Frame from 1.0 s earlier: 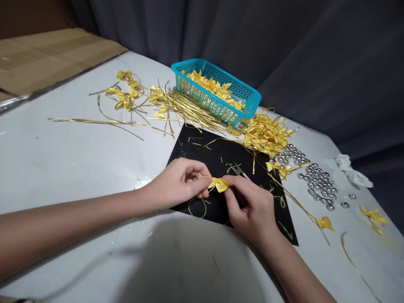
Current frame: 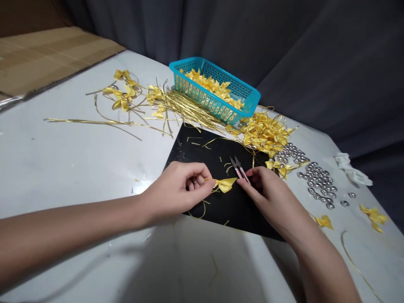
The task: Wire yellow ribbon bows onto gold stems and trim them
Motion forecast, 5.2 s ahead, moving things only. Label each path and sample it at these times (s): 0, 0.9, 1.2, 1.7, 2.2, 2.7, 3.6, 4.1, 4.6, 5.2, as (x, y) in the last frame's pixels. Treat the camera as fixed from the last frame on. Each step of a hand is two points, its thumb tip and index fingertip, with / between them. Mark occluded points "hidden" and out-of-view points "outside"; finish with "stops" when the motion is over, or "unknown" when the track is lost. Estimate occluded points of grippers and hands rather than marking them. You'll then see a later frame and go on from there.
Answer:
yellow ribbon bow with gold wire stem: (223, 184) (219, 178) (218, 178) (215, 181) (214, 178) (213, 174) (215, 163) stops
pink thread snips: (241, 172) (232, 191) (232, 189) (232, 192) (229, 191) (227, 188) (242, 179) (245, 185) (246, 188) (248, 188)
left hand: (214, 185)/(210, 193) (212, 177)/(206, 188) (213, 177)/(205, 190) (210, 178)/(201, 191) (211, 175)/(203, 190) (211, 172)/(201, 185) (215, 165)/(204, 179) (216, 163)/(202, 174) (218, 168)/(208, 179) (213, 172)/(210, 182)
right hand: (240, 178)/(245, 177) (234, 188)/(253, 218) (230, 183)/(247, 211) (231, 188)/(249, 214) (229, 181)/(244, 213) (228, 176)/(240, 209) (224, 170)/(230, 200) (223, 171)/(225, 201) (224, 170)/(225, 205) (227, 171)/(226, 206)

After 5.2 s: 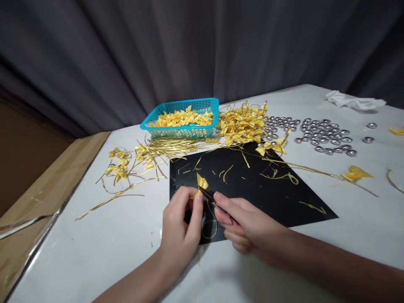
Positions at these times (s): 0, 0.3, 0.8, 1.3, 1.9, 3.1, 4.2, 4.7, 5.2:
left hand: (200, 196)/(204, 205) (188, 190)/(193, 208) (191, 190)/(194, 208) (194, 190)/(195, 208) (199, 197)/(204, 208) (192, 189)/(198, 201) (192, 189)/(198, 201) (191, 188)/(195, 200) (190, 188)/(195, 200)

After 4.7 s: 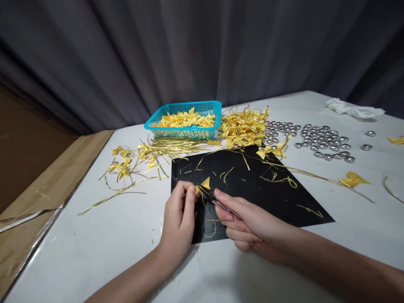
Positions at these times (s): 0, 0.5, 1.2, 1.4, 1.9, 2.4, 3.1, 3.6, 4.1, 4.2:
yellow ribbon bow with gold wire stem: (203, 186) (202, 186) (202, 184) (197, 183) (202, 187) (202, 190) (214, 195) (224, 205) (227, 208) (224, 209)
pink thread snips: (217, 201) (217, 202) (218, 200) (227, 173) (233, 175) stops
left hand: (193, 187)/(197, 199) (192, 187)/(196, 198) (193, 188)/(198, 198) (189, 184)/(193, 195) (193, 187)/(198, 197) (194, 186)/(197, 195) (202, 196)/(208, 196) (214, 209)/(222, 207) (218, 213)/(223, 216) (217, 213)/(220, 216)
right hand: (212, 188)/(228, 217) (211, 189)/(228, 216) (214, 186)/(229, 215) (224, 174)/(247, 194) (227, 177)/(228, 168) (217, 194)/(231, 205) (216, 183)/(208, 192) (219, 187)/(222, 195) (216, 192)/(225, 201) (215, 195)/(222, 203)

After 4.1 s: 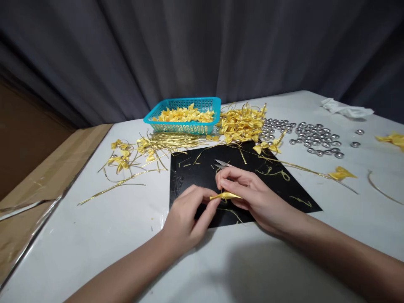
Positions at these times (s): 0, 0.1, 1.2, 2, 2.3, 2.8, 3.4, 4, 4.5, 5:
yellow ribbon bow with gold wire stem: (224, 195) (221, 197) (211, 190) (211, 193) (207, 192) (210, 194) (214, 189) (215, 193) (213, 195) (214, 200)
left hand: (216, 201)/(220, 203) (215, 201)/(217, 204) (207, 190)/(206, 196) (206, 193)/(205, 203) (207, 192)/(207, 200) (210, 190)/(209, 199) (209, 188)/(209, 188) (210, 197)/(214, 197) (208, 188)/(205, 197) (224, 201)/(216, 210)
right hand: (215, 180)/(222, 189) (213, 182)/(220, 191) (224, 178)/(221, 177) (229, 174)/(228, 181) (215, 193)/(214, 194) (215, 188)/(217, 197) (216, 171)/(220, 186) (215, 178)/(213, 189) (216, 183)/(211, 192) (214, 188)/(211, 201)

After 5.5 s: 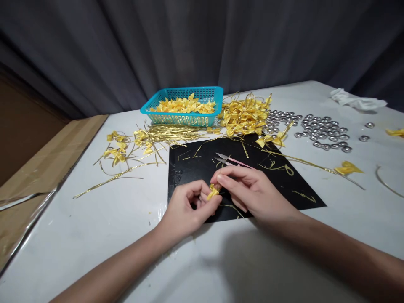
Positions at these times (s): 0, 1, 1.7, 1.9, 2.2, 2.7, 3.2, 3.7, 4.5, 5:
left hand: (222, 197)/(211, 206) (216, 194)/(212, 206) (217, 196)/(202, 207) (215, 191)/(206, 205) (218, 189)/(217, 201) (212, 187)/(214, 188) (217, 195)/(218, 194) (205, 190)/(208, 189) (210, 193)/(210, 192) (207, 191)/(208, 193)
right hand: (214, 177)/(212, 185) (214, 174)/(215, 181) (216, 179)/(218, 184) (217, 174)/(215, 179) (221, 178)/(215, 189) (216, 171)/(216, 177) (215, 180)/(225, 185) (212, 191)/(212, 195) (218, 193)/(208, 202) (219, 194)/(206, 199)

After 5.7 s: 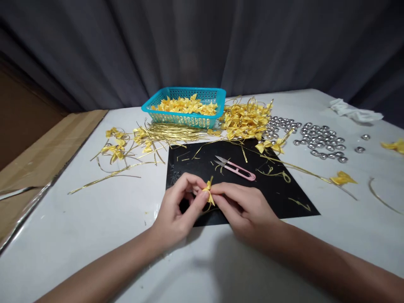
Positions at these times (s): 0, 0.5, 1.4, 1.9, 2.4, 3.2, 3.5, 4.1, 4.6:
yellow ribbon bow with gold wire stem: (208, 189) (218, 166) (200, 193) (199, 193) (202, 188) (209, 189) (207, 181) (207, 177) (205, 184)
left hand: (206, 189)/(206, 187) (196, 173)/(200, 188) (204, 211)/(186, 227) (207, 216)/(201, 234) (204, 216)/(201, 233) (207, 192)/(204, 203) (203, 187)/(204, 194) (207, 185)/(208, 188) (204, 186)/(205, 195)
right hand: (214, 194)/(203, 199) (228, 174)/(218, 173) (208, 198)/(200, 200) (205, 195)/(203, 197) (209, 186)/(207, 186) (213, 189)/(206, 187) (214, 185)/(211, 187) (217, 189)/(213, 190) (214, 192)/(214, 196)

